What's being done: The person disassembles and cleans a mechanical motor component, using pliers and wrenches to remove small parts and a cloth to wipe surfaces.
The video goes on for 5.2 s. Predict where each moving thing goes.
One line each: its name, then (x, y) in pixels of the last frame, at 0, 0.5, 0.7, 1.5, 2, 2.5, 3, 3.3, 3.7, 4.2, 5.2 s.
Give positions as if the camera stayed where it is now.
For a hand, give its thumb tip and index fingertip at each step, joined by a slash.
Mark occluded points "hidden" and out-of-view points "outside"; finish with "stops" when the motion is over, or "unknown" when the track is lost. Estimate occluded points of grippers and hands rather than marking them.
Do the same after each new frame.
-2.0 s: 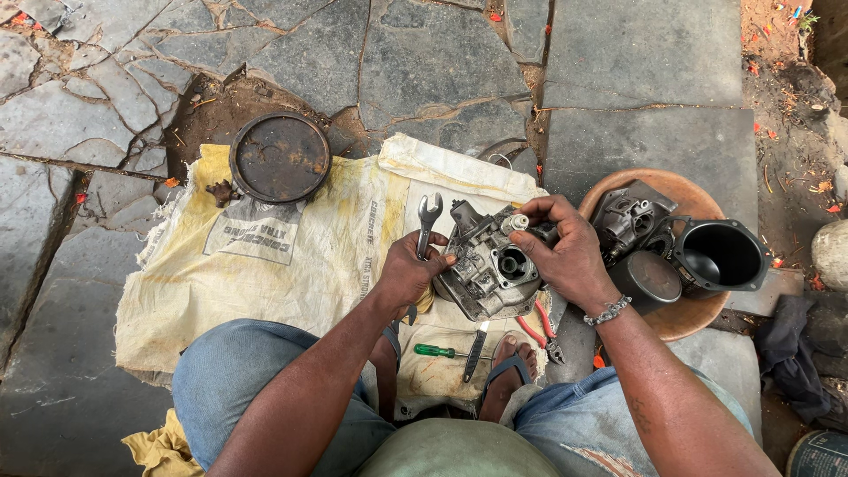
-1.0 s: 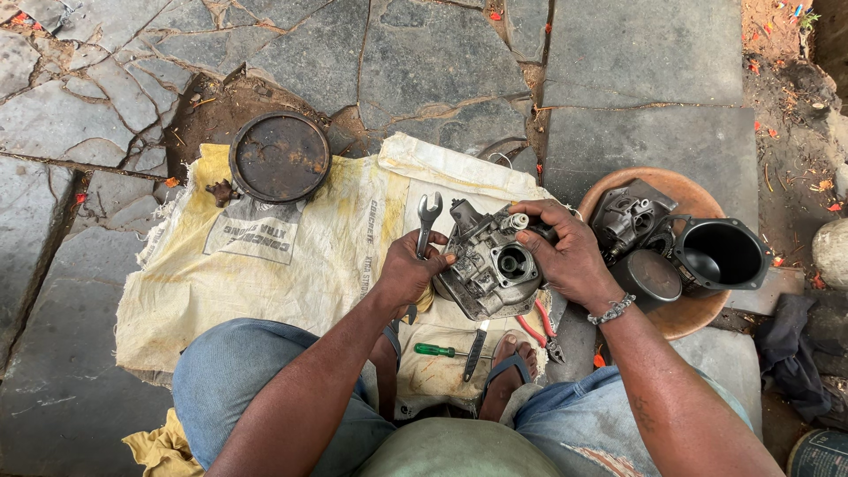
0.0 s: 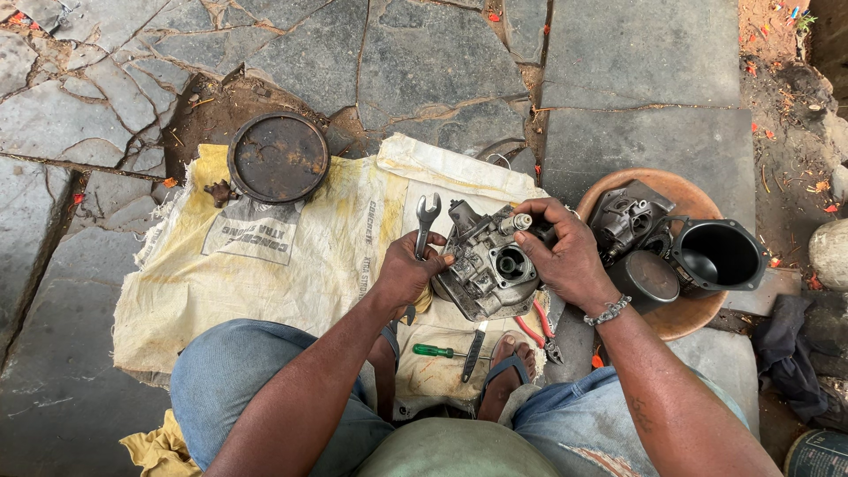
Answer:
silver open-end wrench: (421, 241) (422, 241) (421, 240) (422, 239) (422, 239) (422, 239) (423, 240) (423, 240) (423, 239) (416, 216) (464, 231)
small threaded metal fitting: (517, 223) (515, 227) (518, 221) (518, 220) (513, 228) (516, 227) (515, 229) (517, 232) (522, 231) (529, 233) (506, 249)
left hand: (451, 258)/(444, 247) (452, 258)/(444, 247) (451, 257)/(445, 246) (452, 255)/(445, 246) (452, 257)/(445, 245) (453, 257)/(446, 246) (453, 257)/(446, 246) (453, 258)/(445, 247) (454, 258)/(446, 245) (452, 232)/(444, 223) (503, 265)/(496, 247)
right hand: (516, 237)/(515, 215) (501, 244)/(505, 218) (510, 237)/(520, 213) (507, 236)/(507, 209) (514, 242)/(511, 220) (520, 240)/(507, 220) (509, 238)/(507, 219) (507, 249)/(510, 216) (517, 247)/(519, 217) (528, 249)/(531, 211) (507, 265)/(513, 227)

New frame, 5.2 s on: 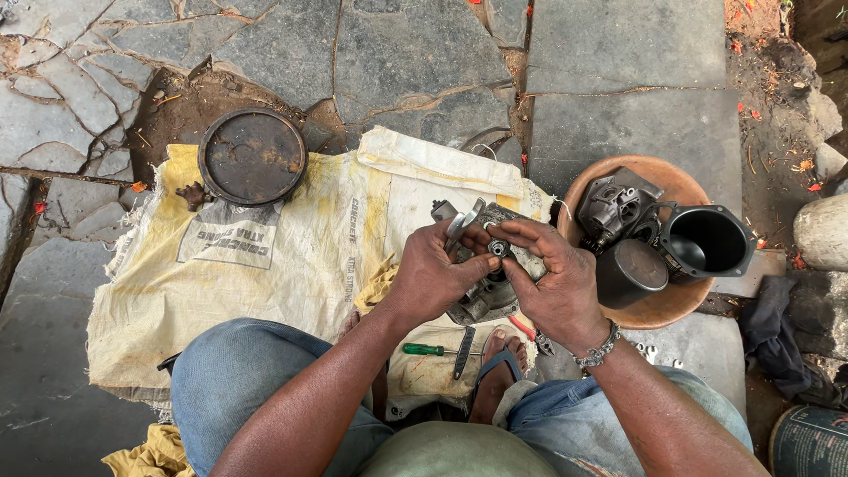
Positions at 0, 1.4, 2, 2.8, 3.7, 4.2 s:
silver open-end wrench: (454, 231) (450, 229) (439, 233) (491, 341) (575, 273) (585, 289)
small threaded metal fitting: (498, 248) (496, 244) (493, 241) (265, 289) (168, 404) (175, 387)
left hand: (495, 264)/(487, 245) (496, 267)/(489, 238) (497, 272)/(485, 241) (284, 325)/(247, 277) (185, 397)/(170, 403) (185, 389)/(172, 394)
right hand: (500, 264)/(505, 225) (506, 258)/(508, 217) (497, 280)/(498, 226) (519, 398)/(502, 385) (579, 325)/(577, 320) (589, 328)/(579, 322)

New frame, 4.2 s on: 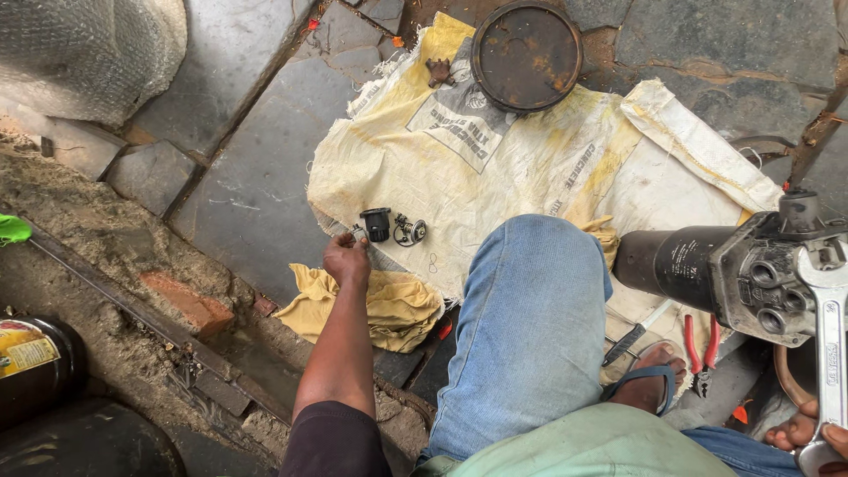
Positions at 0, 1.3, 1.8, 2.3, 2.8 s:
silver open-end wrench: (831, 358) outside outside outside outside
small threaded metal fitting: (358, 233) (413, 233) (413, 233) (413, 233) hidden
metal motor housing with black canister: (735, 276) (758, 274) (771, 271) (762, 278) (757, 301)
left hand: (364, 239)/(351, 238) (783, 191)/(710, 179) (820, 204)/(776, 218) outside/(834, 251) (798, 385)/(837, 276)
right hand: (813, 399)/(793, 386) outside outside (829, 327)/(823, 327) (839, 341)/(823, 327)

